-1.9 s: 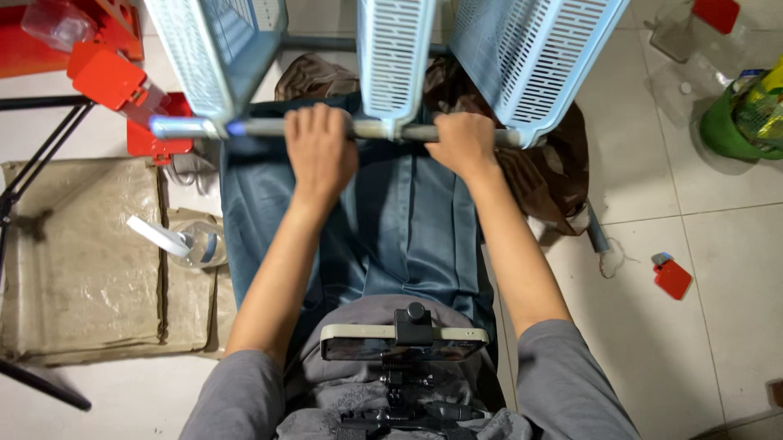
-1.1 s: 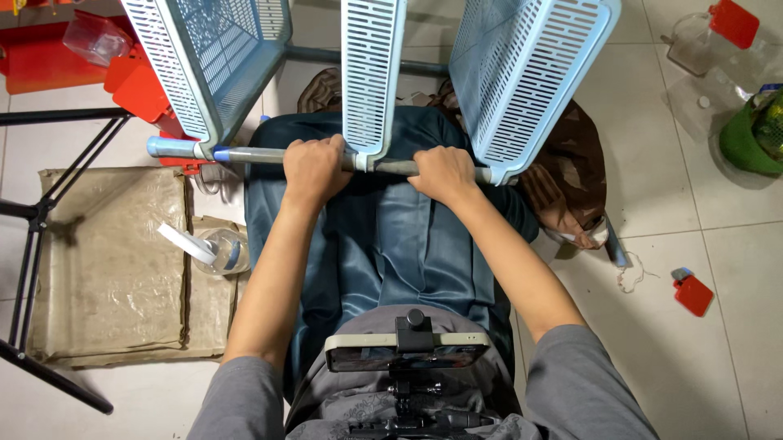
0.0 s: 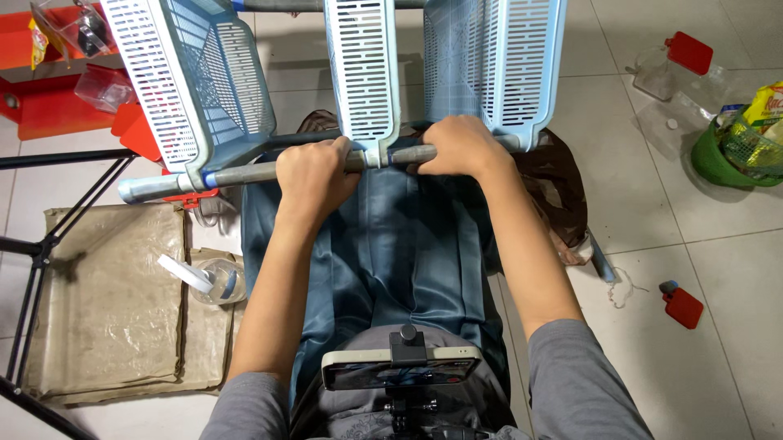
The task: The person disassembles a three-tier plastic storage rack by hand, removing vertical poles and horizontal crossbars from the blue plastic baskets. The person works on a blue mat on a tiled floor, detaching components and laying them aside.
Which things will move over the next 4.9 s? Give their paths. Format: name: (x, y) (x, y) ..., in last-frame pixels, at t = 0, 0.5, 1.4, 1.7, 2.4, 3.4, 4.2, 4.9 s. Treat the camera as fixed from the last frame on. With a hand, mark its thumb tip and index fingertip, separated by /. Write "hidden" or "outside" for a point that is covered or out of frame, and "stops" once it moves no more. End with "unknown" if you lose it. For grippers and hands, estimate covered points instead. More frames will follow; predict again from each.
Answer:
blue three-tier plastic basket rack: (365, 71) (361, 70) (367, 80) (361, 89) (357, 115) (347, 120) (338, 111) (313, 116)
short gray pole with blue tip: (450, 149) (447, 152) (445, 178) (443, 181) (415, 206) (389, 181) (379, 165) (355, 158)
short gray pole with blue tip: (279, 170) (271, 172) (282, 175) (275, 174) (276, 190) (266, 185) (256, 166) (247, 162)
left hand: (352, 168)/(341, 157) (336, 168)/(327, 157) (418, 191)/(425, 168) (420, 191)/(427, 172) (467, 212)/(445, 212) (441, 191)/(426, 178) (438, 170)/(428, 148) (401, 165)/(387, 147)
right hand: (423, 170)/(432, 155) (423, 133)/(437, 147) (418, 183)/(420, 168) (517, 157)/(546, 139) (504, 167)/(496, 163) (481, 147)/(477, 145) (480, 134)/(478, 123) (436, 139)/(437, 134)

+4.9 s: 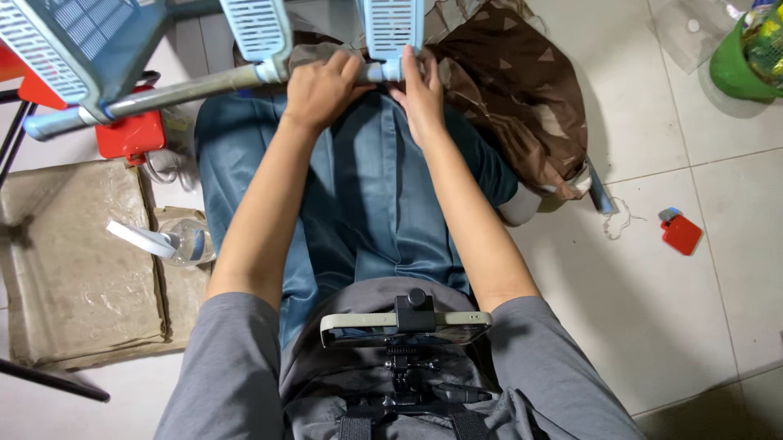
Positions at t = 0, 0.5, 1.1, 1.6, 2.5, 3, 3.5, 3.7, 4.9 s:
blue three-tier plastic basket rack: (257, 27) (242, 45) (255, 54) (246, 46) outside outside outside stops
short gray pole with blue tip: (316, 81) (301, 85) (311, 97) (316, 104) (311, 138) (309, 138) (307, 137) (329, 129) (466, 76)
short gray pole with blue tip: (184, 93) (165, 95) (179, 102) (176, 106) (185, 115) (183, 111) stops
left hand: (372, 87)/(354, 64) (357, 87)/(343, 65) (374, 91)/(343, 90) (375, 80)/(346, 113) (364, 128)/(352, 123) (320, 139)/(314, 125) (319, 144)/(316, 119) (318, 144)/(302, 110) (321, 148)/(299, 111)
right hand: (413, 51)/(413, 44) (399, 60)/(393, 60) (401, 65)/(401, 73) (403, 66)/(400, 70) (406, 78)/(405, 83) (403, 77)/(409, 76) (352, 152)/(352, 126) (369, 133)/(372, 125) (445, 97)/(439, 89)

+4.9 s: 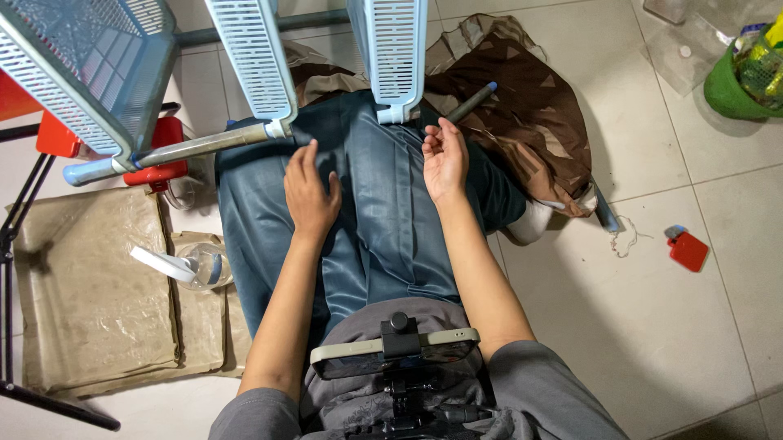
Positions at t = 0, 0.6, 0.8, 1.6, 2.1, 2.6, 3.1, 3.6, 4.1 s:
blue three-tier plastic basket rack: (254, 59) (271, 54) (314, 35) (332, 35) (339, 44) (357, 41) (359, 42) (356, 43) (358, 50)
short gray pole with blue tip: (203, 145) (219, 135) (288, 126) (329, 128) (331, 142) (346, 141) (348, 143) (345, 141) (345, 150)
left hand: (332, 176)/(312, 142) (225, 128)/(238, 118) (304, 117)/(315, 103) (261, 179)/(256, 162) (252, 182)/(258, 155) (260, 173)/(271, 149) (292, 172)/(301, 151) (276, 176)/(298, 152) (266, 182)/(291, 150)
right hand: (447, 125)/(441, 118) (373, 164)/(373, 159) (372, 160)/(375, 140) (346, 107)/(337, 109) (357, 130)/(348, 128) (368, 125)/(362, 125) (366, 128)/(362, 126) (368, 127)/(364, 122) (357, 129)/(361, 133)

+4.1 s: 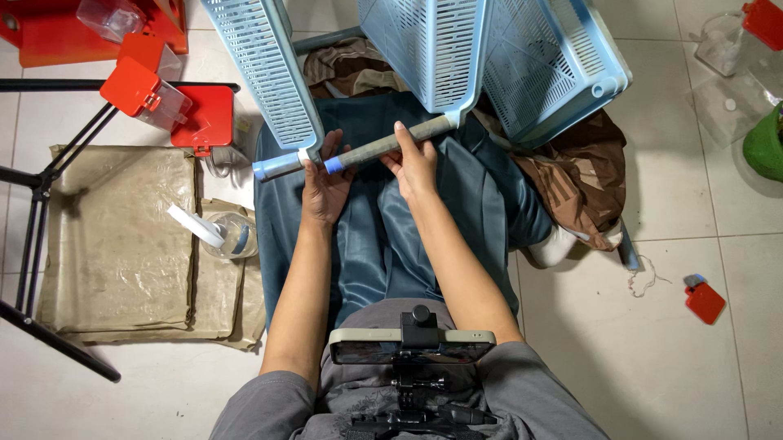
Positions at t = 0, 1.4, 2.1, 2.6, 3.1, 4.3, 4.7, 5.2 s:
blue three-tier plastic basket rack: (428, 49) (432, 55) (433, 57) (432, 56) (435, 55) (423, 46) (425, 33) (426, 25)
short gray pole with blue tip: (389, 144) (388, 137) (385, 150) (387, 146) (384, 144) (364, 146) stops
left hand: (306, 163)/(332, 136) (307, 165)/(335, 147) (311, 173)/(327, 136) (306, 168)/(330, 137) (344, 164)/(345, 139) (338, 126)/(341, 146) (360, 146)/(357, 140) (364, 159)/(356, 142)
right hand: (400, 126)/(401, 130) (414, 131)/(404, 117) (433, 102)/(437, 119) (425, 126)/(420, 130) (422, 136)/(418, 119) (419, 137)/(404, 137) (417, 138)/(408, 132) (421, 133)/(412, 127)

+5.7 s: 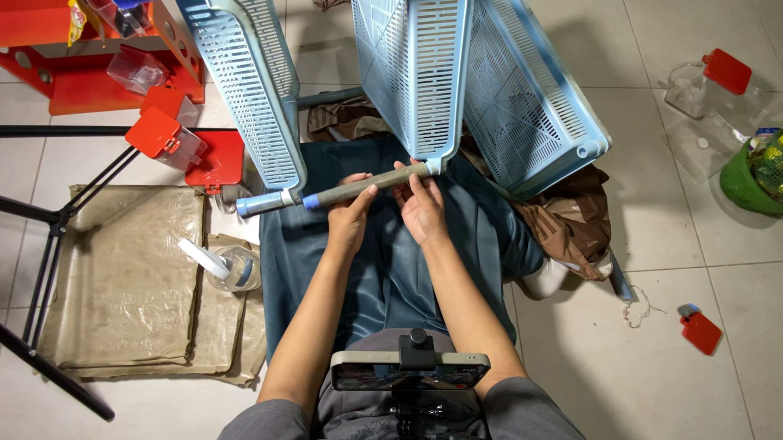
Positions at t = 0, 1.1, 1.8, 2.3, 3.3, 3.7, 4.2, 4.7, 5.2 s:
blue three-tier plastic basket rack: (416, 76) (415, 80) (412, 81) (413, 78) (412, 84) (407, 89) (412, 87) (409, 79) (425, 83)
short gray pole with blue tip: (366, 186) (360, 191) (356, 192) (356, 185) (355, 190) (348, 195) (347, 222) (381, 174) (451, 154)
left hand: (371, 190)/(364, 176) (379, 196)/(353, 196) (328, 187)/(324, 201) (323, 179)/(326, 177) (313, 186)/(315, 194) (298, 195)/(301, 211) (277, 203)/(303, 205) (284, 182)/(300, 173) (369, 189)/(363, 185)
right hand: (415, 176)/(413, 159) (417, 175)/(407, 170) (410, 182)/(402, 167) (421, 173)/(413, 165) (413, 178)/(405, 162) (409, 178)/(395, 178) (378, 209)/(370, 206) (421, 185)/(414, 182) (479, 183)/(476, 178)

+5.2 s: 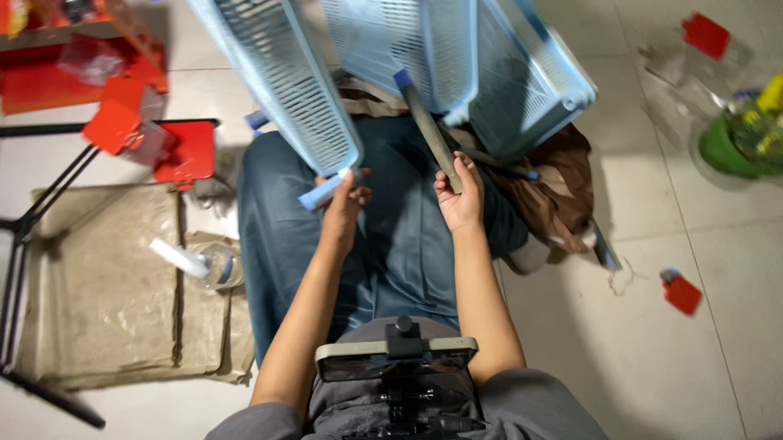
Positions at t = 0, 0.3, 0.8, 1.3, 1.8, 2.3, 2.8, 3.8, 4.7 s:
blue three-tier plastic basket rack: (398, 59) (392, 79) (375, 108) (365, 113) (363, 110) (362, 87) (377, 80) (401, 16) (463, 90)
short gray pole with blue tip: (429, 132) (482, 177) (532, 172) (522, 167) stops
left hand: (346, 174)/(341, 170) (332, 181)/(327, 175) (323, 183)/(318, 171) (293, 189)/(291, 183) (397, 208)/(403, 190) (310, 154)/(302, 138) (308, 86)/(250, 57) (421, 67)/outside (373, 85)/(352, 84)
right hand: (461, 161)/(458, 156) (524, 200)/(517, 200) (522, 202)/(537, 187) (424, 192)/(425, 173) (368, 180)/(397, 142) (409, 142)/(414, 106) (485, 130)/(493, 92) (500, 114)/(510, 86) (437, 153)/(439, 137)

